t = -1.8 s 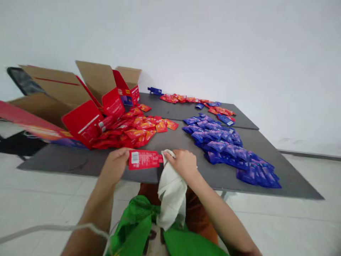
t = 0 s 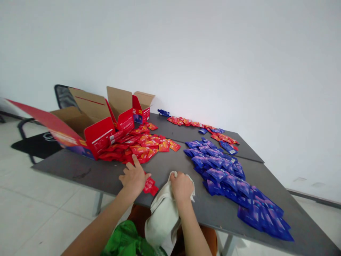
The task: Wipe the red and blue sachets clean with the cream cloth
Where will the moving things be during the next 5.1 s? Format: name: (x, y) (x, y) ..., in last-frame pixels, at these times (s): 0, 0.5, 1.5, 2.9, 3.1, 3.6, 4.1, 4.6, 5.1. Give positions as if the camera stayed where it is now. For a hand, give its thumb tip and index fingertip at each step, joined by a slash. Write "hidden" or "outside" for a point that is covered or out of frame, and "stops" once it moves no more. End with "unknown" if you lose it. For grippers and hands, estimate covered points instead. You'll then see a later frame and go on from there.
cream cloth: (166, 210) (169, 200) (176, 190) (186, 185) (187, 185) (180, 207) (183, 211) (174, 199) (166, 196)
red sachet: hidden hidden hidden (176, 123) (177, 120) (180, 140) (172, 186) (176, 185) (180, 185)
left hand: (147, 173)/(134, 158) (144, 169)/(133, 151) (156, 127)/(152, 128) (180, 127)/(178, 128) (179, 125)/(177, 126) (173, 138)/(173, 137) (164, 182)/(167, 184) (163, 172)/(161, 174) (161, 171)/(157, 174)
right hand: (175, 175)/(178, 180) (177, 176)/(176, 180) (177, 177)/(176, 182) (174, 182)/(177, 183) (176, 181)/(179, 182) (183, 175)/(183, 179) (191, 176)/(191, 183) (172, 162)/(177, 161) (159, 173)/(170, 165)

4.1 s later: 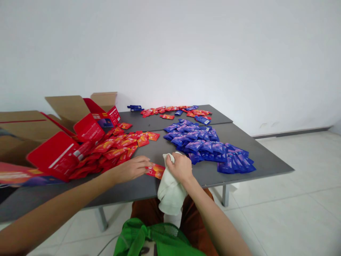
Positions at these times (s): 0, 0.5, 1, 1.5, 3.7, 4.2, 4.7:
cream cloth: (171, 187) (162, 181) (154, 182) (163, 181) (164, 179) (164, 185) (165, 179)
red sachet: (156, 171) (161, 169) (166, 167) hidden (148, 166) (145, 176) hidden
left hand: (147, 171)/(151, 172) (145, 163)/(145, 166) (144, 163)/(142, 167) (145, 164)/(144, 164) unknown
right hand: (170, 156)/(173, 161) (150, 151)/(156, 148) (140, 165)/(152, 154) (145, 164)/(154, 153) (151, 158)/(151, 151) (148, 165)/(146, 156) (150, 171)/(147, 159)

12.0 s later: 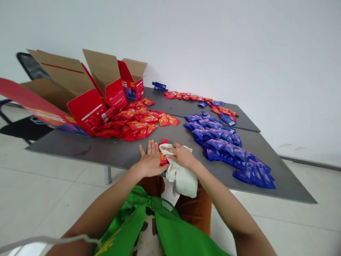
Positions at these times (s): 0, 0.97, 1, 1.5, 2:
cream cloth: (181, 171) (178, 171) (179, 169) (159, 171) (161, 169)
red sachet: (164, 152) (160, 143) (158, 141) (172, 144) (170, 144)
left hand: (167, 161)/(157, 144) (158, 153)/(155, 145) (156, 152)/(154, 144) (159, 151)/(163, 151) (158, 152)/(163, 150)
right hand: (166, 155)/(162, 146) (172, 139)/(176, 142) (173, 139)/(176, 142) (155, 144)/(160, 147) (155, 150)/(158, 145)

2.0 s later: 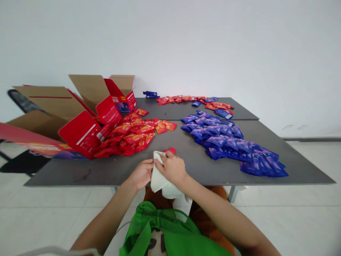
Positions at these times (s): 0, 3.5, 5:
cream cloth: (166, 179) (193, 174) (177, 177)
right hand: (156, 161)/(158, 154) (186, 146)/(186, 145) (160, 152)/(165, 148)

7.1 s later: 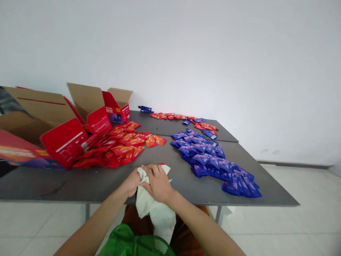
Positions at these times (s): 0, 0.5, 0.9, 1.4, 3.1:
cream cloth: (155, 199) (154, 199) (151, 201) (157, 198) (162, 197)
red sachet: (162, 165) (147, 159) (135, 154) (117, 147) hidden
left hand: (152, 171)/(154, 171) (151, 179)/(155, 174) (148, 182)/(153, 174) (110, 148)/(115, 140) unknown
right hand: (142, 181)/(143, 167) (146, 172)/(149, 170) (143, 169)/(145, 168) (171, 158)/(174, 162) (167, 163)/(170, 164)

